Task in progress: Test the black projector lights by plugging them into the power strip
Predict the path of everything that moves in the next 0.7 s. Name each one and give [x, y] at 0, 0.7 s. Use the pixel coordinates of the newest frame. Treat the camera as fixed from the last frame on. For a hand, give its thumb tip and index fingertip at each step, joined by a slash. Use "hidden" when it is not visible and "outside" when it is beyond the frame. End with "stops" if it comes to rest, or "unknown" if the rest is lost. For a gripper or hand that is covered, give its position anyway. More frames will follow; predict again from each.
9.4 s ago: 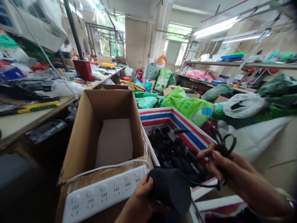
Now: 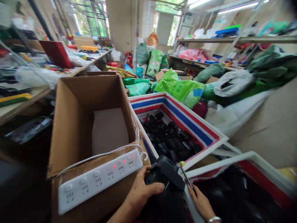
black projector light with cord: [165, 183] [184, 184]
left hand: [162, 186]/[156, 169] [184, 182]/[178, 182]

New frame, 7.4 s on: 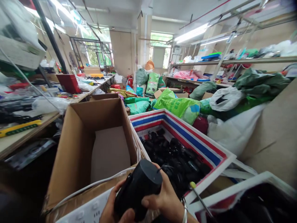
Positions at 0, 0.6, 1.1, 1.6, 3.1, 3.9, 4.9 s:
black projector light with cord: [138, 189] [142, 189] [146, 194] [108, 176] [91, 170] [90, 171] [102, 172]
right hand: [144, 205]/[145, 165] [136, 220]/[146, 173] outside/[181, 210] [151, 192]/[151, 190] [136, 195]/[129, 190] [135, 194]/[129, 189] [129, 193]/[128, 194]

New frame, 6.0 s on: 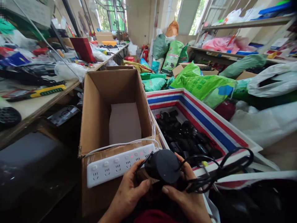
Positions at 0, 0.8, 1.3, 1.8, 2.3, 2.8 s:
black projector light with cord: [162, 167] [163, 171] [157, 179] [162, 176] [166, 172] [166, 172]
left hand: [151, 180]/[149, 160] [148, 179]/[140, 154] [146, 172]/[148, 152] [157, 177]/[152, 150] [161, 166]/[155, 150] [155, 198]/[149, 153]
right hand: [164, 186]/[175, 155] [175, 185]/[168, 179] unknown

